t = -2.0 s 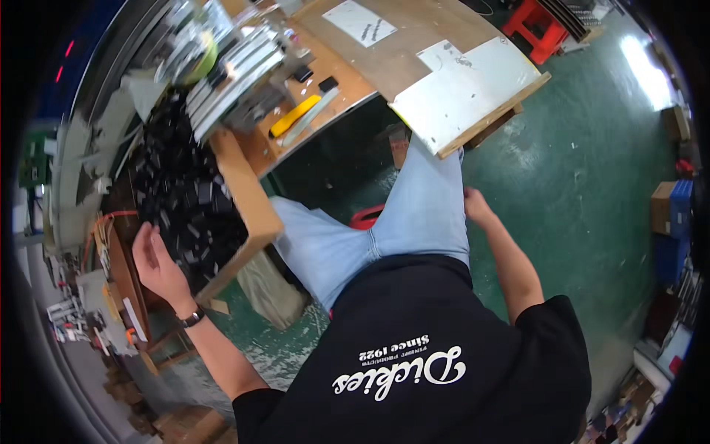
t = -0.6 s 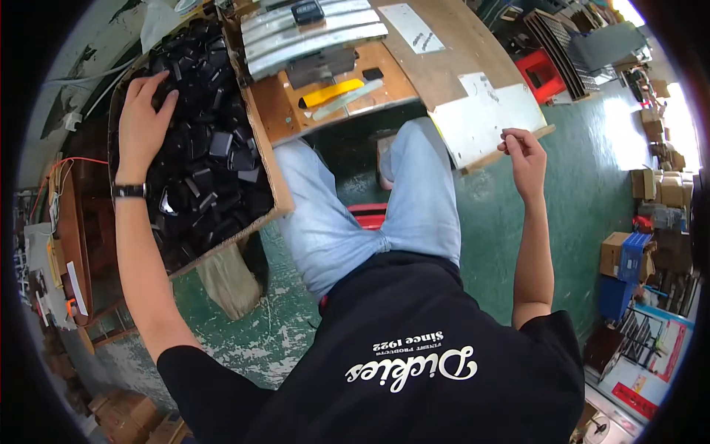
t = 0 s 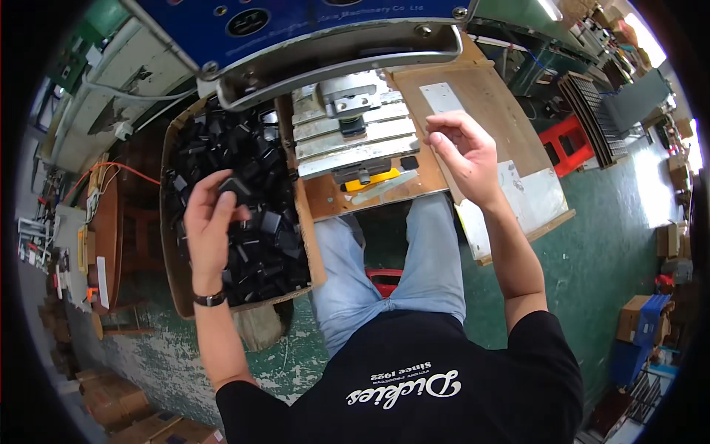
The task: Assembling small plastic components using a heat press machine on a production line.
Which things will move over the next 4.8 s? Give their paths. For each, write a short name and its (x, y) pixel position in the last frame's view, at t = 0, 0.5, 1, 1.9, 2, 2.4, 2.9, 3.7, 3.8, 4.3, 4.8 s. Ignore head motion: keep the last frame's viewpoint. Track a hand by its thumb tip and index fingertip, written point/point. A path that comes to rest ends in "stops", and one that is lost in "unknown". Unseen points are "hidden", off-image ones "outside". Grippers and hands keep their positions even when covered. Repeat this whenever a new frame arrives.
black plastic shell: (352, 127) (375, 116) (366, 109) (424, 86) (417, 81) (422, 91) stops
black plastic shell: (234, 191) (270, 185) (292, 143) (352, 124) stops
left hand: (230, 193)/(230, 171) (274, 205)/(268, 163) (292, 166)/(293, 141) (297, 263)/(279, 229) (284, 272)/(268, 241) (284, 249)/(276, 219) (258, 274)/(249, 250) (249, 258)/(245, 249) (252, 260)/(248, 251) (254, 261)/(251, 251) (264, 266)/(264, 253)
right hand: (434, 138)/(429, 123) (359, 144)/(365, 122) (352, 140)/(355, 111) (409, 97)/(422, 93) (404, 93)/(418, 88) (428, 116)/(442, 100) (425, 116)/(440, 107) (404, 104)/(418, 96) (403, 103)/(418, 95) (405, 100)/(421, 93) (468, 149)/(482, 129)

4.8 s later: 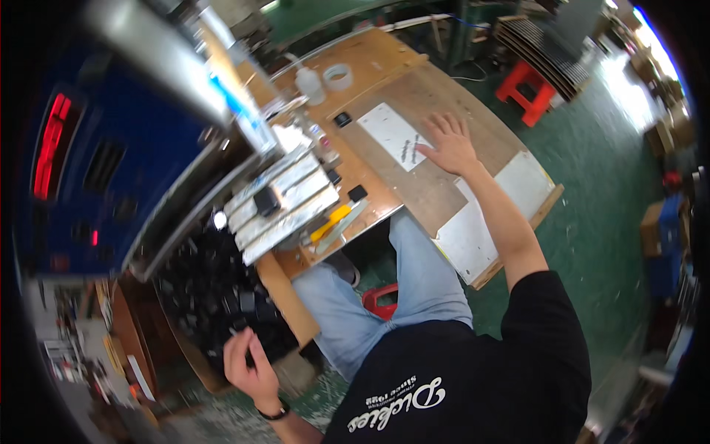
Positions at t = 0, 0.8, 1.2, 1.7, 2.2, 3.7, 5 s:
black plastic shell: (266, 201) (266, 201) (266, 201) (266, 201) (266, 201) (277, 194) (358, 110)
black plastic shell: hidden hidden hidden hidden (194, 312) (217, 270) (266, 201)
left hand: (253, 342)/(249, 332) (213, 271)/(210, 263) (220, 287)/(213, 276) (213, 304)/(197, 289) (209, 307)/(193, 294) (234, 282)/(210, 261) unknown
right hand: (417, 149)/(424, 122) (430, 146)/(442, 121) (430, 145)/(440, 123) (337, 172)/(324, 170) (327, 176)/(318, 181) (283, 205)/(276, 179) (391, 123)/(390, 116)

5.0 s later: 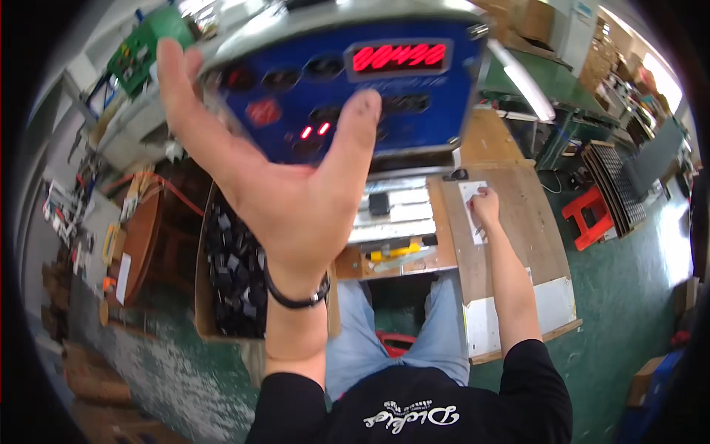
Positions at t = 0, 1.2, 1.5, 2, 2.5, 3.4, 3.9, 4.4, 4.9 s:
black plastic shell: (379, 203) (379, 203) (379, 203) (381, 203) (490, 198) (474, 174) stops
black plastic shell: hidden hidden hidden (259, 258) (381, 206) (383, 207) (383, 207) (400, 189) (505, 191)
black plastic shell: hidden hidden hidden hidden hidden hidden (276, 231) (363, 212) (379, 206)
left hand: (376, 105)/(183, 43) (276, 280)/(273, 266) (268, 265)/(277, 247) (269, 266)/(269, 244) (385, 232)/(385, 200) (266, 215)/(266, 202) (273, 242)/(270, 230) (357, 208)/(360, 197) (351, 228)/(351, 213)
right hand: (476, 197)/(476, 192) (444, 191)/(437, 185) (434, 198)/(429, 189) (383, 218)/(386, 192) (484, 201)/(490, 195) (489, 216)/(489, 207) (431, 215)/(425, 195) (396, 212)/(398, 190) (508, 200)/(514, 199)

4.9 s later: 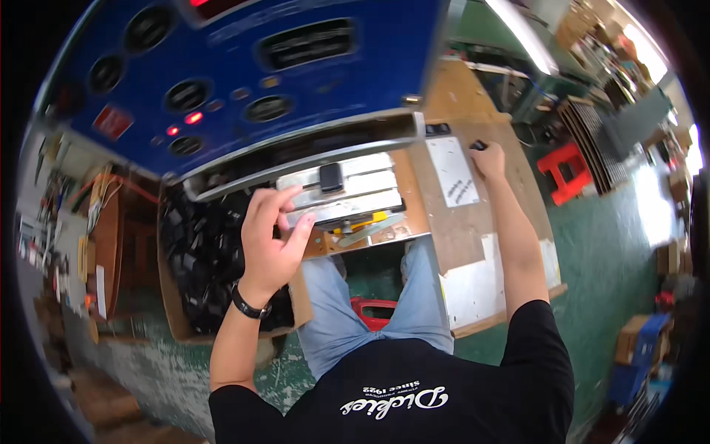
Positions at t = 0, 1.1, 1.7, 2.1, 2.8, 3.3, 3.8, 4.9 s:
black plastic shell: (478, 147) (459, 129) stops
black plastic shell: (331, 176) (331, 176) (332, 171) (483, 155) (476, 140) (470, 128) stops
black plastic shell: hidden (227, 216) (313, 184) (321, 178) (480, 126) stops
black plastic shell: hidden hidden hidden hidden hidden hidden (238, 225) (333, 181)
left hand: (304, 207)/(301, 191) (222, 226)/(215, 210) (299, 194)/(301, 182) (328, 168)/(331, 164) (293, 210)/(288, 206) (230, 200)/(225, 197) (240, 225)/(227, 205) (242, 250)/(230, 232)
right hand: (482, 156)/(488, 154) (410, 182)/(402, 160) (345, 188)/(347, 158) (476, 160)/(481, 152) (485, 141)/(486, 139) (478, 165)/(476, 152) (362, 187)/(355, 162) (488, 129)/(494, 128)

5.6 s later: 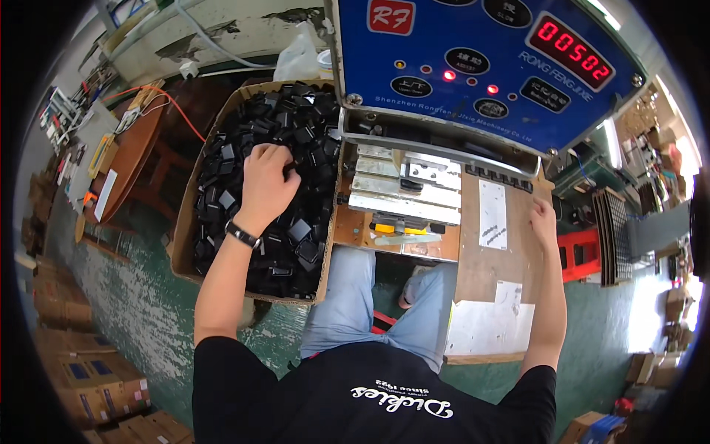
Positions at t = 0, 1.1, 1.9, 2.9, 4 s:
black plastic shell: (412, 183) (542, 210) (536, 187) stops
black plastic shell: hidden (378, 185) (409, 181) (431, 170) (545, 191)
black plastic shell: hidden hidden hidden (379, 179) (402, 179)
left hand: (288, 163)/(291, 150) (389, 195)/(386, 180) (274, 149)/(264, 151) (384, 172)/(387, 165) (265, 159)/(263, 151)
right hand: (533, 211)/(532, 201) (533, 211)/(538, 207) (531, 215)/(530, 206) (427, 197)/(430, 170) (544, 209)/(550, 203)

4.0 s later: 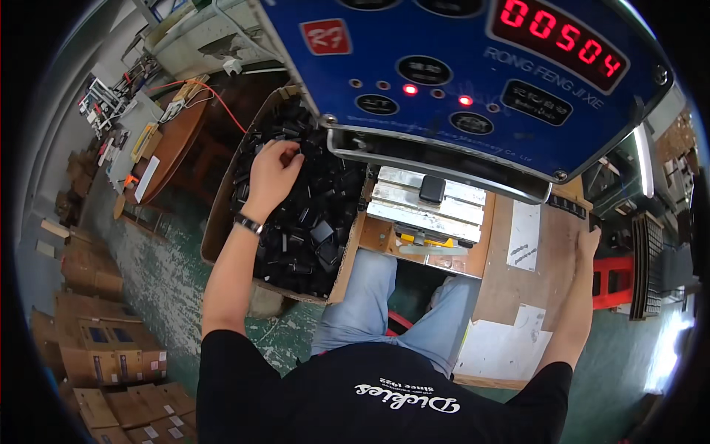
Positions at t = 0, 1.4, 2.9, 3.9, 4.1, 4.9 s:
black plastic shell: (432, 189) (529, 214) hidden (507, 193) stops
black plastic shell: hidden (434, 189) (433, 193) (532, 224) (529, 201) (521, 198)
black plastic shell: hidden hidden (291, 192) (433, 191) stops
left hand: (296, 160)/(294, 152) (432, 225)/(444, 184) (297, 200)/(290, 183) (411, 249)/(428, 216) (343, 249)/(347, 227) (301, 186)/(303, 171)
right hand: (581, 230)/(588, 224) (515, 217)/(521, 217) (458, 214)/(462, 207) (525, 228)/(531, 228) (528, 210)/(531, 211) (519, 216)/(521, 200)

